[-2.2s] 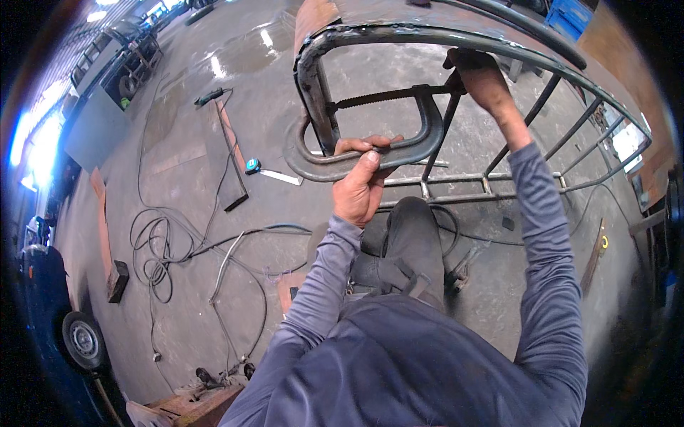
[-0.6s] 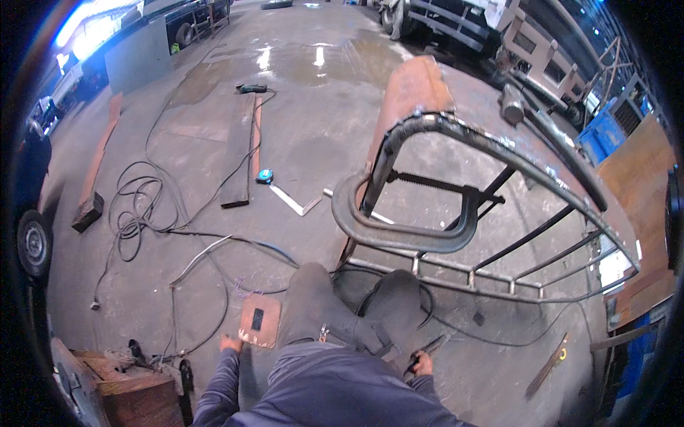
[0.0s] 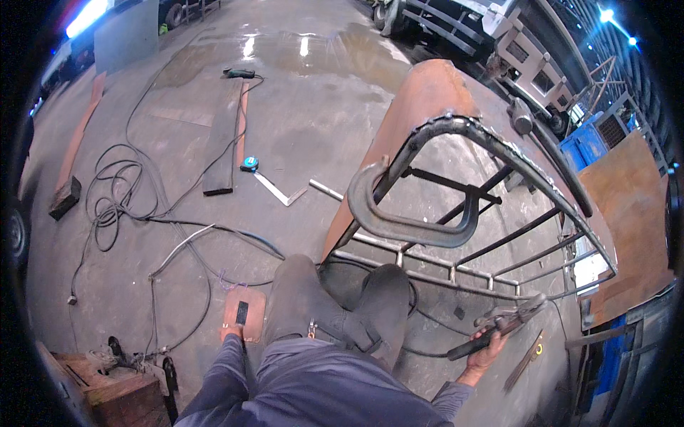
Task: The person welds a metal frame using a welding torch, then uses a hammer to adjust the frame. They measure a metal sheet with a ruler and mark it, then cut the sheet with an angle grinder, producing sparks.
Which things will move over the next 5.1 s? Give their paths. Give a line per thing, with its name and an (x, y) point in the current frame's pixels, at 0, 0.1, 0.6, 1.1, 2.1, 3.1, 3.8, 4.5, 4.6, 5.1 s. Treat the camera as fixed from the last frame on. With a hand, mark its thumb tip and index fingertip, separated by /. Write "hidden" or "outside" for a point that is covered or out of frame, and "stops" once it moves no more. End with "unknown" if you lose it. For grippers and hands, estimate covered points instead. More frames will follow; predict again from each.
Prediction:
wooden handheld welding shield: (243, 313) (248, 314) (255, 313) (235, 291) (255, 171) (422, 198) (301, 175) (421, 210) (421, 209) (350, 193)
welding electrode holder: (500, 325) (508, 328) (479, 298) (419, 266) (405, 273) (429, 306) (409, 267) (411, 276) (411, 277) (412, 284)
left hand: (238, 327)/(228, 329) (245, 329)/(231, 330) (250, 328)/(235, 331) (232, 287)/(221, 282) (146, 214)/(147, 185) (250, 245)/(244, 177) (176, 214)/(179, 179) (240, 258)/(233, 187) (239, 256)/(237, 189) (210, 232)/(210, 186)
right hand: (496, 332)/(499, 323) (509, 338)/(513, 322) (474, 323)/(485, 286) (434, 302)/(449, 268) (426, 304)/(442, 273) (425, 305)/(439, 287) (430, 299)/(443, 268) (438, 295)/(443, 283) (440, 296)/(445, 283) (429, 297)/(445, 266)

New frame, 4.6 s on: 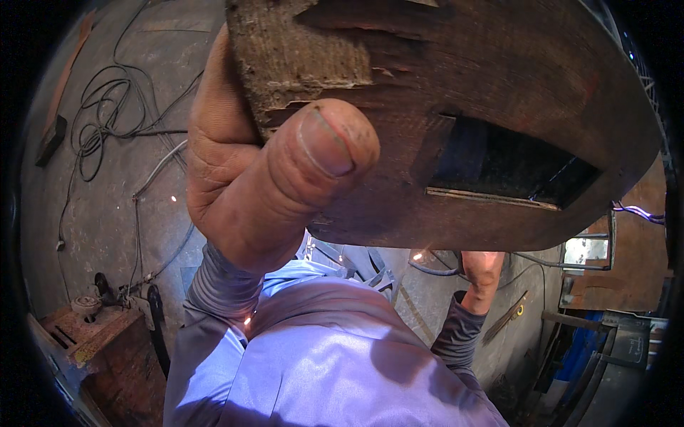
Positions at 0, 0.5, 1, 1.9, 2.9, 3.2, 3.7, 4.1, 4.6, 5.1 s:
wooden handheld welding shield: (449, 128) (382, 94) (322, 56) (485, 131) (314, 62) (459, 127) (470, 127) (459, 127) (145, 134) (172, 167)
welding electrode holder: (455, 203) (454, 212) (454, 182) hidden (460, 186) (465, 262) (462, 263) (465, 257) (461, 280) (462, 274)
left hand: (222, 138)/(234, 48) (172, 99)/(190, 38) (118, 85)/(138, 37) (339, 181)/outside (97, 108)/(118, 54) (233, 127)/(230, 8) (325, 153)/outside (272, 106)/(253, 9) (117, 172)/(116, 163) (150, 196)/(149, 187)
right hand: (461, 230)/(467, 217) (453, 230)/(473, 198) (451, 222)/(470, 191) (456, 228)/(460, 217) (458, 228)/(471, 198) (467, 223)/(472, 211) (461, 231)/(464, 218) (468, 232)/(470, 220) (459, 294)/(458, 282) (462, 277)/(462, 271)

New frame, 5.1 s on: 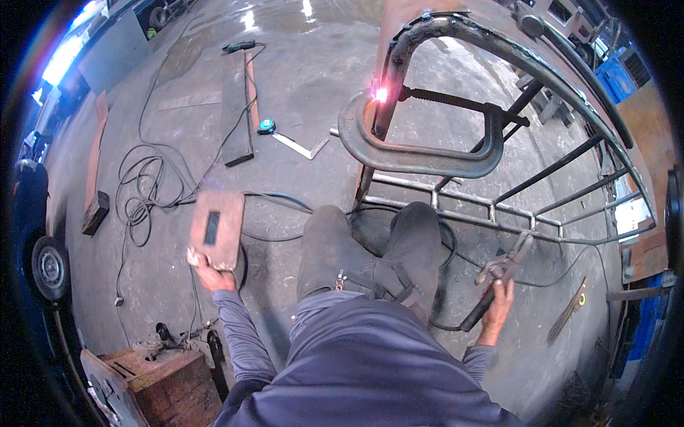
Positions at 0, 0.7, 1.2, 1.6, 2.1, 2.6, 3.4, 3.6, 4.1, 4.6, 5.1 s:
wooden handheld welding shield: (215, 228) (220, 104) (243, 106) (297, 121) (377, 149) (377, 149) (261, 116) (269, 116) (384, 149) (373, 152) (271, 118)
welding electrode holder: (499, 278) (425, 211) (387, 195) (384, 197) (448, 260) (449, 261) (365, 199) (363, 196) (448, 268) (443, 281) (374, 204)
left hand: (199, 254)/(197, 247) (115, 178)/(124, 140) (115, 172)/(124, 132) (124, 197)/(124, 159) (195, 208)/(192, 129) (207, 207)/(203, 117) (116, 198)/(121, 157) (122, 198)/(127, 156) (205, 222)/(192, 138) (204, 193)/(205, 119) (121, 186)/(129, 143)
right hand: (498, 280)/(500, 274) (467, 233)/(473, 199) (455, 221)/(458, 190) (452, 218)/(454, 196) (474, 228)/(474, 214) (473, 229)/(475, 217) (454, 213)/(454, 182) (453, 210)/(455, 180) (480, 229)/(482, 213) (488, 231)/(493, 208) (476, 221)/(477, 189)

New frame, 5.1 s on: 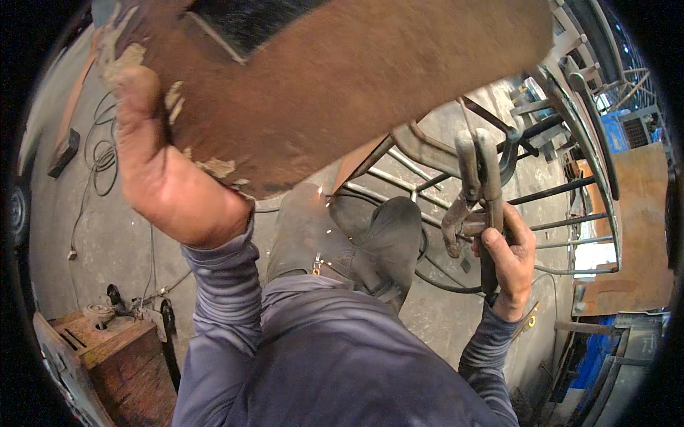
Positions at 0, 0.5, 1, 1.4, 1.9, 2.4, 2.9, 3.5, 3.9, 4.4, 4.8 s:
large steel C-clamp: (436, 153) (436, 153) (436, 153) (436, 153) (436, 153) (436, 153) (438, 153) (443, 155) (435, 152) (433, 157) (382, 211)
wooden handheld welding shield: (310, 75) (281, 82) (169, 81) (219, 238) (237, 266) hidden hidden (241, 267) stops
welding electrode holder: (479, 197) (468, 191) (512, 280) (446, 294) (411, 299) (416, 302) stops
left hand: (116, 98)/(144, 47) (92, 138)/(106, 84) (100, 153)/(106, 128) (196, 249)/(195, 243) (229, 276)/(228, 277) (358, 187)/(361, 171) (448, 173)/(459, 161) (475, 157)/(481, 158) (480, 161)/(483, 164) (471, 180)/(474, 167) (410, 234)/(414, 221)
right hand: (487, 230)/(487, 201) (480, 219)/(479, 193) (509, 305)/(503, 279) (439, 300)/(440, 294) (403, 307)/(411, 307) (427, 263)/(422, 265) (488, 160)/(488, 143) (495, 160)/(490, 156) (508, 134)/(510, 120) (523, 151)/(524, 146) (471, 216)/(469, 209)

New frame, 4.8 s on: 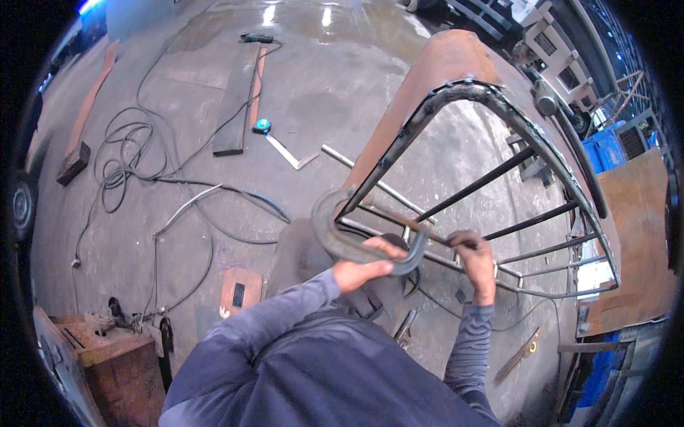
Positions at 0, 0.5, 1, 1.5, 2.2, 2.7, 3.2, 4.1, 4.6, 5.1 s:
large steel C-clamp: (363, 246) (231, 202) (257, 209) (269, 221) stops
ball-peen hammer: (572, 137) (572, 137) (570, 125) (585, 131) (509, 28) (448, 1) (517, 20) (566, 63) (569, 25) (401, 21)
left hand: (391, 267)/(396, 254) (243, 198)/(245, 202) (268, 221)/(253, 221) (337, 214)/(319, 182) (368, 212)/(351, 182) (362, 208)/(349, 185) (362, 209)/(348, 187) unknown
right hand: (456, 247)/(453, 241) (589, 154)/(591, 136) (574, 137)/(575, 115) (580, 132)/(570, 113) (534, 67)/(518, 25) (494, 31)/outside (540, 49)/(527, 18) (575, 79)/(568, 54) (573, 37)/(555, 7) (460, 53)/(441, 13)

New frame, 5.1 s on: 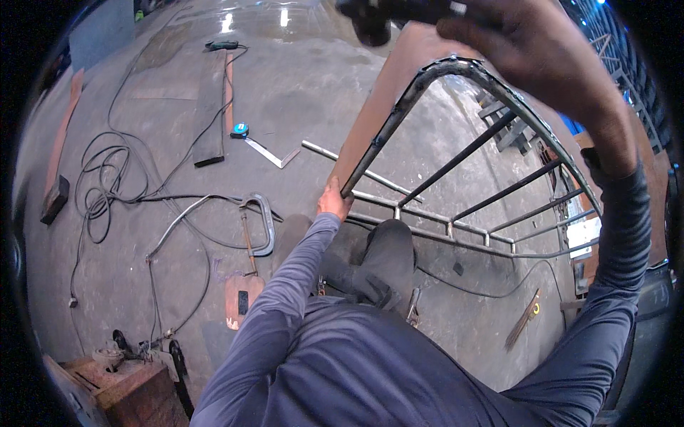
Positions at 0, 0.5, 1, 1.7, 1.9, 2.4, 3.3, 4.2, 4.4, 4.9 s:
ball-peen hammer: (417, 11) (406, 60) (412, 90) (440, 307) (430, 332) (435, 334) (450, 319) hidden hidden hidden
left hand: (350, 197)/(333, 177) (347, 196)/(331, 176) (349, 196)/(333, 177) (340, 200)/(330, 182) (334, 200)/(325, 184) (326, 198)/(316, 188) (251, 252)/(250, 247) (215, 303)/(213, 298) (147, 301)/(146, 296) unknown
right hand: (452, 35)/(431, 3) (439, 72)/(416, 47) (439, 97)/(418, 67) (434, 300)/(441, 292) (428, 322)/(428, 322) (428, 338)/(425, 339) (415, 252)/(415, 243) (392, 243)/(393, 233) (380, 234)/(380, 225) (367, 240)/(367, 233)

